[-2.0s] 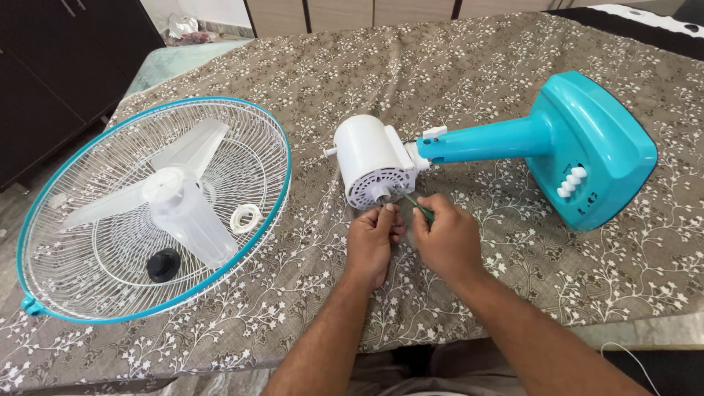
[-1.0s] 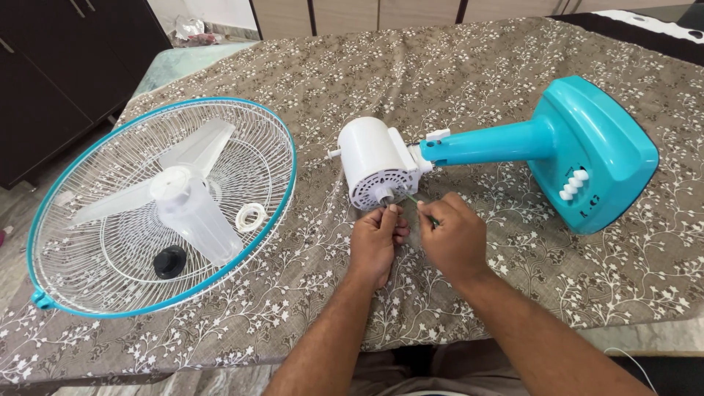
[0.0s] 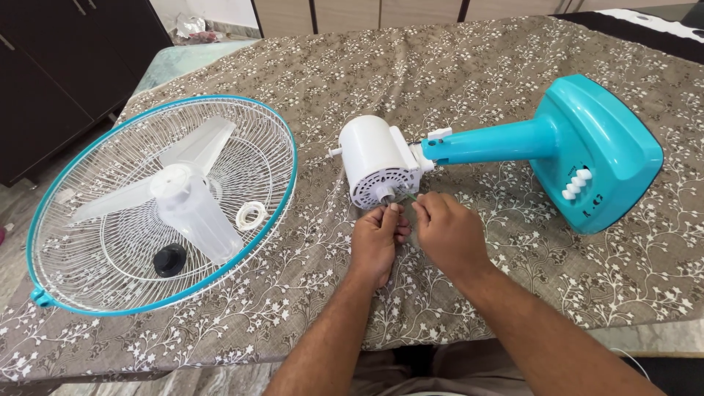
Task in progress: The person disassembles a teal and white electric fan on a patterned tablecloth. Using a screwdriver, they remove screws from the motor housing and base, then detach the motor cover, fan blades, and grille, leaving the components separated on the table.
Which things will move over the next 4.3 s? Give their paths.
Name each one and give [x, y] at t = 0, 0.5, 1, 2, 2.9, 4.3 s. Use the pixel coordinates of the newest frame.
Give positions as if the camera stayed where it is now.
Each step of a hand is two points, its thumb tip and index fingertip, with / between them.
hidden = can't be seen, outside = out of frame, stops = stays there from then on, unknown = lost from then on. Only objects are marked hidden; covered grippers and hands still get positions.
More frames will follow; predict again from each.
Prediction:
green-handled screwdriver: [416, 200] [423, 204] [416, 200] [418, 212] hidden [422, 227]
right hand: [417, 206]/[422, 205] [419, 203]/[429, 203] [420, 207]/[422, 203] [415, 209]/[420, 201] [395, 191]/[409, 188] [398, 192]/[408, 188]

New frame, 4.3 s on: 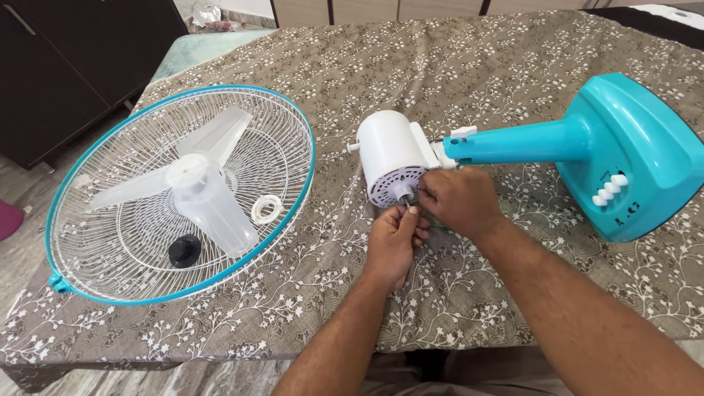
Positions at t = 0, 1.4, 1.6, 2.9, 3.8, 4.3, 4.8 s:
left hand: [414, 210]/[422, 217] [423, 253]/[433, 251] [399, 257]/[402, 248] [383, 227]/[363, 202] [440, 179]/[418, 142] [436, 176]/[419, 147] [436, 173]/[421, 144]
right hand: [419, 193]/[429, 189] [425, 261]/[430, 253] [422, 262]/[430, 246] [428, 249]/[435, 248] [457, 150]/[455, 129] [494, 130]/[483, 132] [480, 141]/[471, 145]

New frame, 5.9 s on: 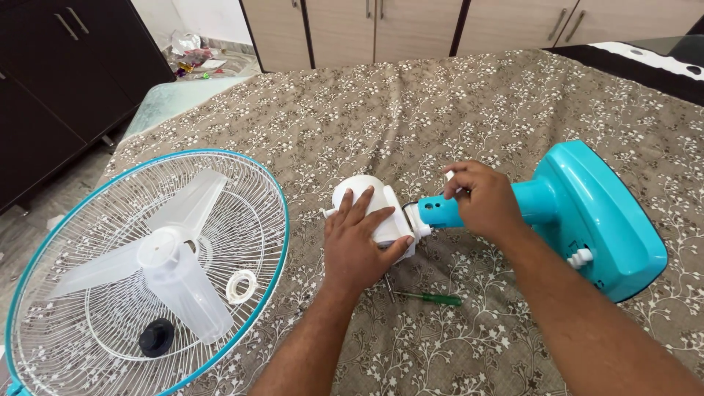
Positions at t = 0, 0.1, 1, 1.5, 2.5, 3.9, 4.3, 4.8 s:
green-handled screwdriver: [431, 297] [431, 297] [431, 297] [431, 297] [431, 297] [438, 302] [469, 274] [458, 195]
teal fan stand with white motor: [505, 205] [505, 205] [503, 207] [503, 207] [502, 204] [494, 215] stops
small white wing knob bolt: [451, 177] [458, 179] [378, 290] [299, 319] stops
left hand: [408, 242]/[390, 212] [408, 241]/[391, 211] [370, 296]/[370, 286] [292, 330]/[290, 316] [383, 257]/[399, 270] [383, 301]/[362, 324] [394, 275]/[383, 271] [412, 264]/[406, 218]
right hand: [462, 192]/[448, 192] [457, 185]/[449, 183] [389, 301]/[403, 274] [405, 279]/[419, 281] [522, 199]/[499, 204] [441, 316]/[448, 291] [465, 276]/[468, 269] [459, 182]/[455, 180]

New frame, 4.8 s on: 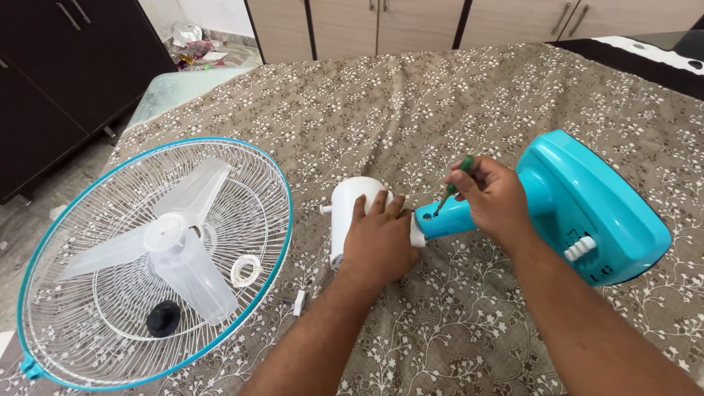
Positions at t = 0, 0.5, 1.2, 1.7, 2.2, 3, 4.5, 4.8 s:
green-handled screwdriver: [454, 184] [437, 183] [428, 183] [424, 187] [428, 185] [421, 186] [416, 191] [423, 192]
left hand: [409, 254]/[404, 209] [408, 253]/[403, 212] [409, 253]/[402, 211] [410, 255]/[402, 214] [421, 188]/[417, 161] [427, 189]/[426, 177] [431, 199]/[422, 186] [423, 191]/[433, 171]
right hand: [456, 173]/[453, 171] [435, 175]/[439, 175] [421, 186]/[437, 186] [423, 192]/[418, 182] [429, 193]/[422, 183] [425, 203]/[433, 199] [419, 205]/[432, 204] [428, 204]/[423, 203]

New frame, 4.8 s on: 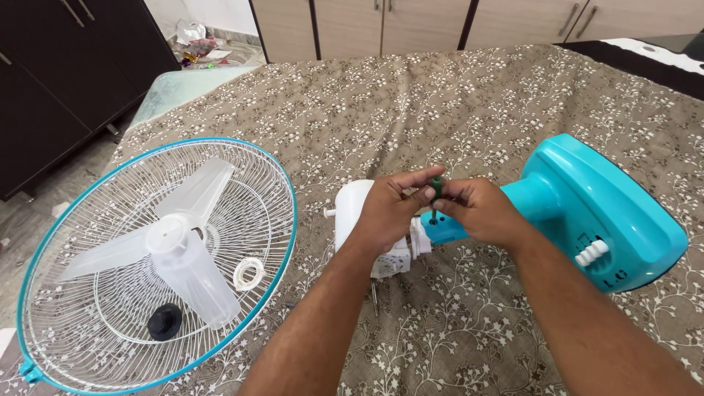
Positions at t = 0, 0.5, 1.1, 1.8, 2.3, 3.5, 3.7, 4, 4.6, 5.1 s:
green-handled screwdriver: [436, 195] [437, 194] [439, 196] [436, 198] [436, 198] [441, 192] [431, 187] [414, 204] [439, 288] [399, 204]
left hand: [432, 192]/[442, 171] [440, 190]/[445, 168] [439, 188]/[451, 178] [441, 192]/[448, 185] [436, 182]/[451, 180] [448, 192]/[454, 185] [432, 177]/[437, 175] [433, 199]/[425, 201] [460, 286]/[463, 292] [397, 174]/[416, 182]
right hand: [436, 206]/[431, 204] [434, 204]/[435, 204] [437, 205]/[432, 200] [436, 206]/[429, 203] [436, 204]/[426, 200] [435, 203]/[433, 208] [450, 206]/[450, 198] [473, 229]/[458, 247] [471, 219]/[430, 231] [472, 217]/[430, 233]

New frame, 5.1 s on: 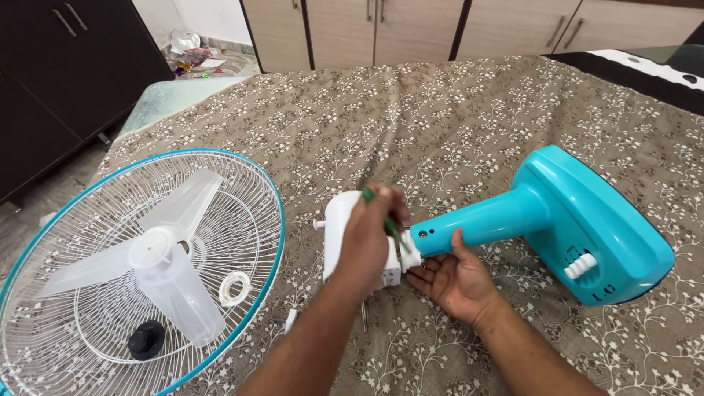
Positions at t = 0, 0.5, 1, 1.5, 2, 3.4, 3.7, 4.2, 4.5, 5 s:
green-handled screwdriver: [385, 218] [396, 208] [408, 206] [410, 204] [421, 207] stops
left hand: [382, 187]/[402, 196] [409, 195]/[401, 188] [410, 209]/[407, 200] [410, 208]/[413, 193] [420, 215]/[423, 208] [425, 220]/[422, 205] [426, 217]/[424, 207] [424, 225]/[421, 216] [425, 223]/[428, 213] [429, 219]/[426, 211]
right hand: [460, 228]/[419, 244] [461, 229]/[418, 243] [455, 231]/[421, 245] [455, 230]/[419, 245] [446, 243]/[452, 271] [409, 209]/[414, 191] [424, 198]/[412, 188] [415, 212]/[415, 195] [416, 210]/[412, 194] [427, 204]/[417, 191]

